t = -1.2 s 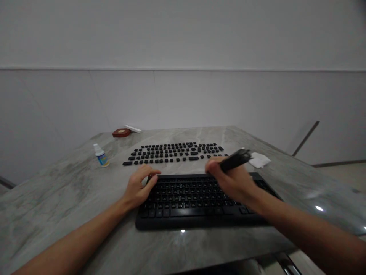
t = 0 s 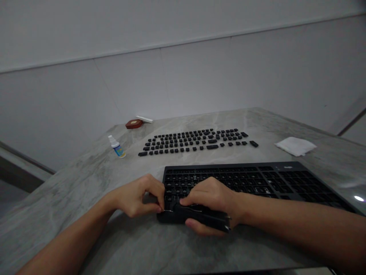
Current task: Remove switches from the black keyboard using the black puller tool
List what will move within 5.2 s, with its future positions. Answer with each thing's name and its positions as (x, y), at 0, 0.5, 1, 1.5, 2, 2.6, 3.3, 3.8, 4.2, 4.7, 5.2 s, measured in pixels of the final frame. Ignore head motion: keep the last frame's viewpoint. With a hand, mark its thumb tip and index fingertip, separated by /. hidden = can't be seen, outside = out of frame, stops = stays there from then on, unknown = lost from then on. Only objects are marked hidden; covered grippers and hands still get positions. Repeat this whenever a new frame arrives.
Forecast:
black puller tool: (200, 217) (201, 221) (200, 215) (199, 211) (199, 221) (198, 217) (196, 204) (198, 202) (198, 193) (197, 209) (195, 213)
left hand: (163, 211)/(162, 218) (159, 216)/(160, 222) (160, 214)/(159, 219) (160, 212)/(158, 216) (161, 214)/(161, 216) (161, 212)/(165, 213) (165, 204)/(170, 209) (168, 201)/(171, 196) (168, 205)/(168, 205) (172, 203)/(169, 206) (172, 204)/(169, 207)
right hand: (191, 225)/(182, 210) (190, 231)/(183, 215) (189, 227)/(187, 214) (187, 223)/(189, 213) (187, 228)/(193, 219) (187, 224)/(190, 217) (186, 216)/(174, 205) (186, 214)/(176, 211) (185, 207)/(177, 208) (184, 220)/(171, 210) (179, 223)/(173, 212)

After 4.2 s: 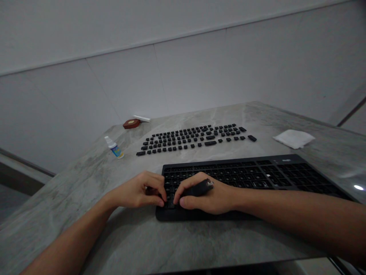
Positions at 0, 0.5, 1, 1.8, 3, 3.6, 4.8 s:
black puller tool: (195, 190) (195, 206) (193, 210) (193, 202) (198, 230) (169, 199) (169, 200)
left hand: (166, 204)/(166, 203) (170, 201)/(167, 204) (170, 202)/(168, 205) (163, 214)/(167, 206) (164, 212)/(164, 205) (161, 212)/(157, 205) (160, 205)/(158, 206)
right hand: (183, 204)/(175, 206) (182, 217)/(169, 209) (177, 220)/(171, 210) (173, 216)/(184, 214) (176, 220)/(182, 220) (161, 214)/(181, 212) (169, 209)/(180, 212)

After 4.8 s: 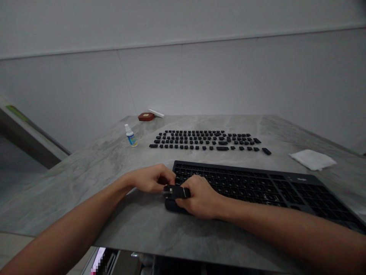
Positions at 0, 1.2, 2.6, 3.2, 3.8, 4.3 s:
black puller tool: (180, 192) (180, 194) (184, 186) (184, 225) (183, 244) (182, 194)
right hand: (179, 201)/(190, 206) (178, 201)/(190, 206) (180, 194)/(174, 194) (186, 208)/(177, 203) (172, 212)/(179, 215) (182, 200)/(181, 198)

